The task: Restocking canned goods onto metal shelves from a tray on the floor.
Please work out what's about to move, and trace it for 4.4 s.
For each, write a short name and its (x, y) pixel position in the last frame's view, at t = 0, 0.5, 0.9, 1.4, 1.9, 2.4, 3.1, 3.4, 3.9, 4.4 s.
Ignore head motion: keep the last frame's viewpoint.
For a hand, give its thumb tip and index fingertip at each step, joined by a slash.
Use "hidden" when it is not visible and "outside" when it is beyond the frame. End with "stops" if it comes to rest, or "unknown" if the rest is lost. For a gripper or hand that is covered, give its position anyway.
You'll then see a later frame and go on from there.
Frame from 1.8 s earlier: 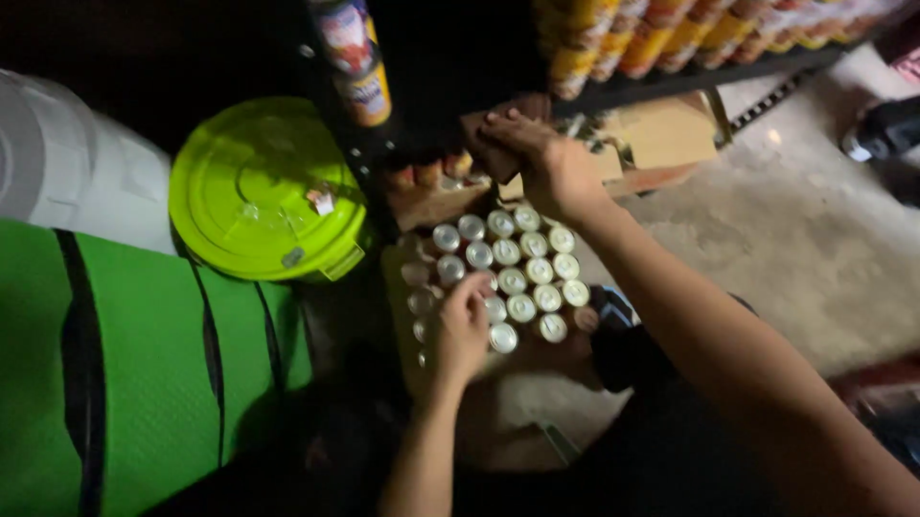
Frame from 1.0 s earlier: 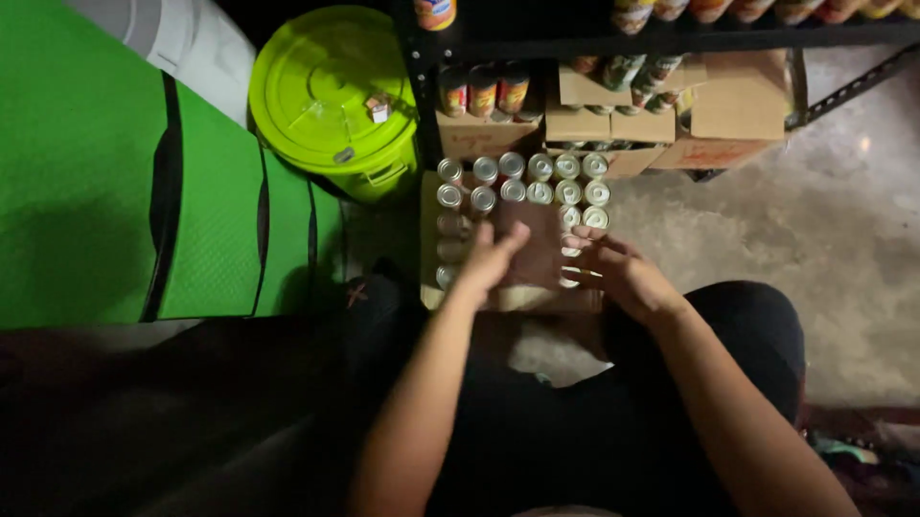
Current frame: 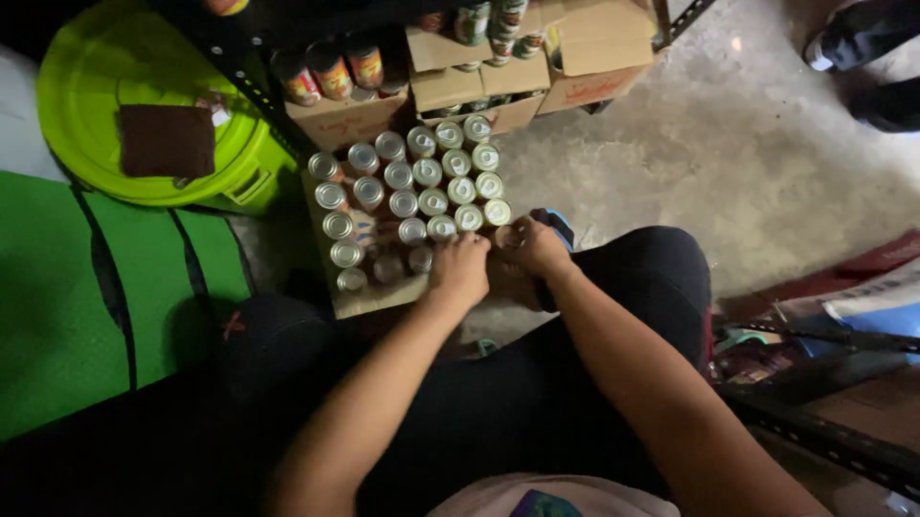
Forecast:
small yellow and red can: (507, 238) (508, 226) (493, 191) (404, 28) outside outside stops
small yellow and red can: (497, 213) (497, 213) (497, 213) (497, 213) (497, 213) (497, 213) (510, 199) (511, 191) (442, 82) outside
left hand: (480, 267)/(487, 259) (495, 253)/(493, 208) (491, 199)/(474, 173) (407, 57)/(370, 5) outside (474, 185)/(469, 181) (505, 227)/(493, 184) (512, 215)/(492, 166) (440, 125)/(409, 69) outside
right hand: (502, 257)/(515, 226) (513, 235)/(526, 218) (523, 179)/(506, 188) (502, 122)/(502, 103) (518, 145)/(516, 129) (518, 218)/(524, 192) (498, 215)/(510, 184) (512, 204)/(517, 174) (453, 110)/(464, 65) outside

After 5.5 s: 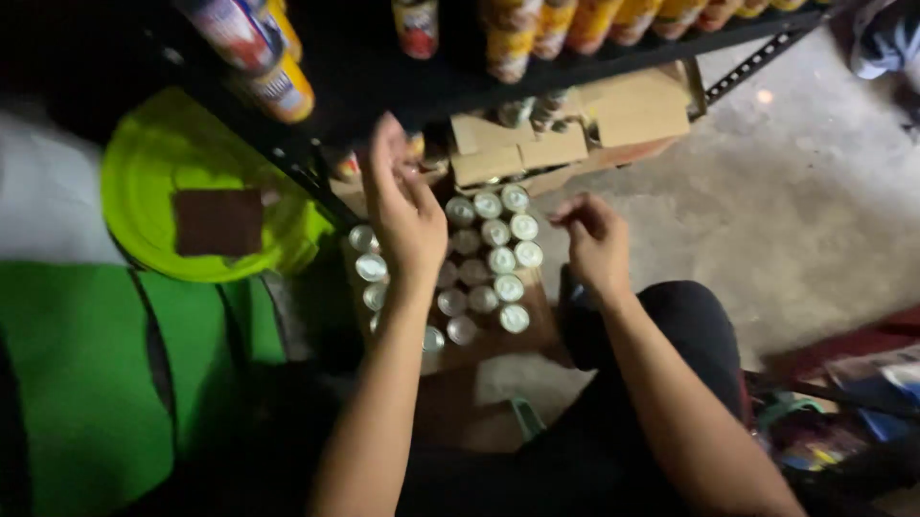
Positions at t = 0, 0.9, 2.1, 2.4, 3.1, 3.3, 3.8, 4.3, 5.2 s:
small yellow and red can: (415, 30) (415, 30) (415, 30) (415, 30) outside outside outside hidden hidden
small yellow and red can: (417, 27) (417, 27) (417, 27) (417, 27) outside outside outside outside hidden
small yellow and red can: (528, 254) (542, 247) (406, 32) (402, 19) (413, 31) (411, 35) (406, 21) (417, 6) (432, 3)
left hand: (413, 172)/(381, 120) (539, 278)/(527, 230) (419, 54)/(374, 0) (397, 40)/outside outside outside outside outside outside
right hand: (571, 227)/(561, 211) (528, 266)/(546, 236) (437, 81)/outside outside outside outside (383, 39)/outside (391, 22)/outside (409, 32)/outside

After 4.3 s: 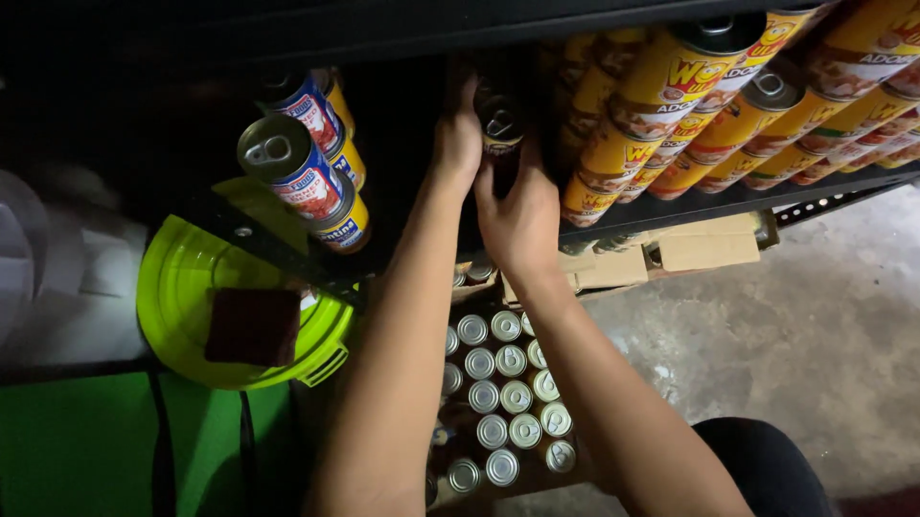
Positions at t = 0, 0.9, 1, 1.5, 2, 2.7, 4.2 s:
small yellow and red can: (500, 131) (509, 119) (505, 118) (505, 76) stops
small yellow and red can: (575, 335) (575, 335) (575, 335) (575, 335) (580, 303) (603, 322) (515, 125)
left hand: (469, 81)/(483, 79) (476, 95)/(479, 68) (464, 81)/(474, 55) (481, 240)/(455, 180) (574, 374)/(569, 343) (572, 371)/(550, 332) (476, 43)/(481, 28)
right hand: (484, 163)/(510, 137) (493, 161)/(526, 127) (482, 163)/(515, 135) (607, 306)/(592, 284) (581, 324)/(585, 281) (583, 326)/(612, 303) (562, 75)/(525, 83)

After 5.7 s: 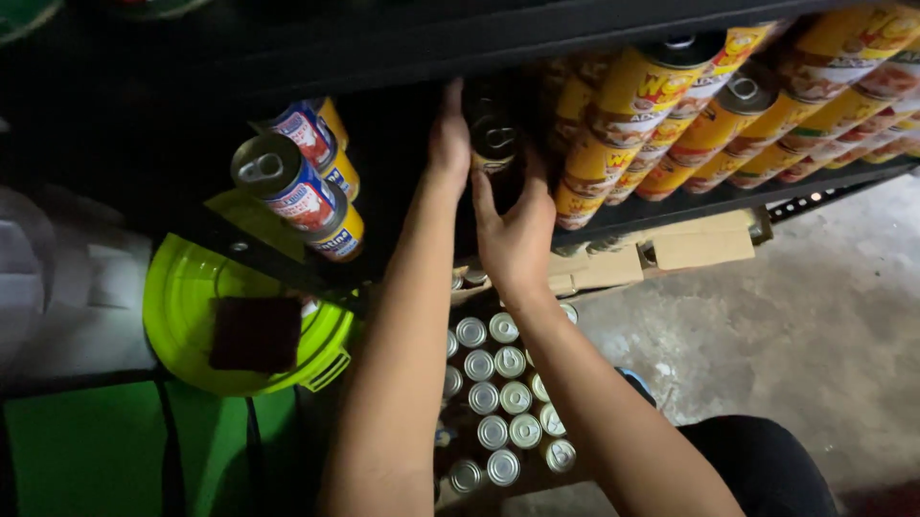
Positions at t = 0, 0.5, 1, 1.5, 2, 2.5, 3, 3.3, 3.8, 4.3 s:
small yellow and red can: (489, 106) (490, 107) (488, 105) (496, 99) hidden hidden hidden hidden hidden (474, 45)
small yellow and red can: (496, 149) (498, 147) (496, 147) (502, 143) (504, 155) (518, 159) (537, 68) stops
small yellow and red can: (568, 314) (568, 314) (568, 314) (568, 314) (568, 314) (568, 314) (568, 314) (556, 297) (540, 273) (566, 306)
left hand: (453, 84)/(477, 79) (456, 85)/(473, 76) (452, 88)/(472, 78) (461, 87)/(478, 76) (470, 65)/(478, 70) (487, 80)/(480, 68) (443, 71)/(450, 81) (441, 84)/(449, 87) (466, 130)/(451, 111) (471, 194)/(421, 122)
right hand: (477, 174)/(516, 139) (482, 174)/(527, 136) (479, 172)/(518, 133) (484, 165)/(520, 136) (473, 177)/(508, 147) (485, 177)/(521, 146) (467, 186)/(509, 155) (491, 253)/(540, 183) (550, 305)/(552, 262) (552, 307)/(560, 296)

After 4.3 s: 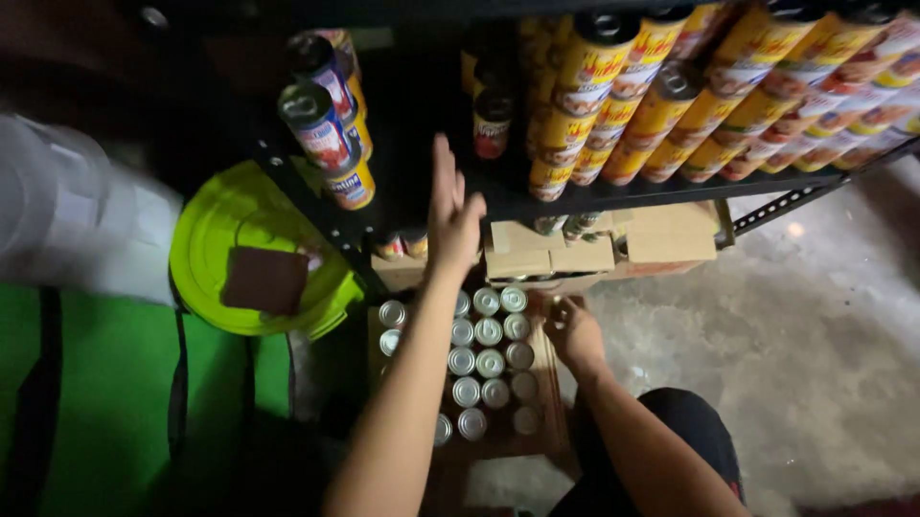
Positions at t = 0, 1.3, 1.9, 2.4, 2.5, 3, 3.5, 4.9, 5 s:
small yellow and red can: (559, 316) (522, 146) (531, 150) (521, 159) (519, 162) (521, 164) (525, 160) (518, 146) (518, 146)
left hand: (478, 203)/(440, 139) (494, 172)/(491, 139) (479, 103)/(478, 83) (498, 98)/(506, 90) (498, 104)/(512, 98) (501, 118)/(517, 116) (489, 102)/(501, 98) (542, 175)/(464, 131) (558, 199)/(477, 139)
right hand: (547, 318)/(555, 308) (500, 195)/(546, 139) (506, 162)/(543, 126) (498, 175)/(501, 163) (497, 185)/(497, 164) (500, 183)/(508, 143) (496, 178)/(499, 161) (508, 247)/(554, 181) (517, 268)/(559, 203)

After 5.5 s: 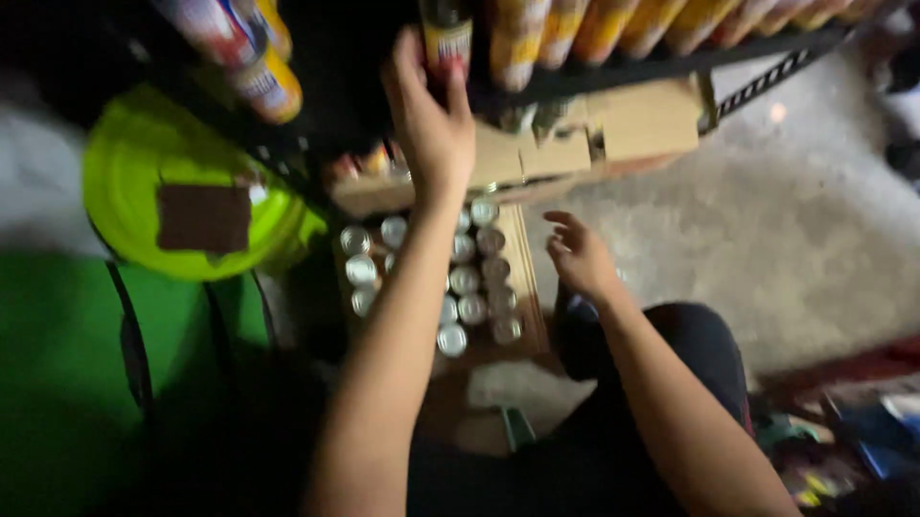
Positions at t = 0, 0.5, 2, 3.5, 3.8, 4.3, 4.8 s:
small yellow and red can: (506, 329) hidden outside hidden hidden outside outside
small yellow and red can: (500, 300) (500, 300) (500, 300) (536, 239) (564, 228) (634, 140) outside
left hand: (456, 65)/(410, 30) (495, 315)/(505, 306) outside (502, 256)/(510, 239) (517, 238)/(500, 198) (518, 178)/(490, 135) outside
right hand: (560, 243)/(553, 213) (532, 296)/(530, 270) (530, 240)/(535, 230) (524, 247)/(533, 210) (549, 223)/(546, 186) (540, 155)/(538, 102) outside

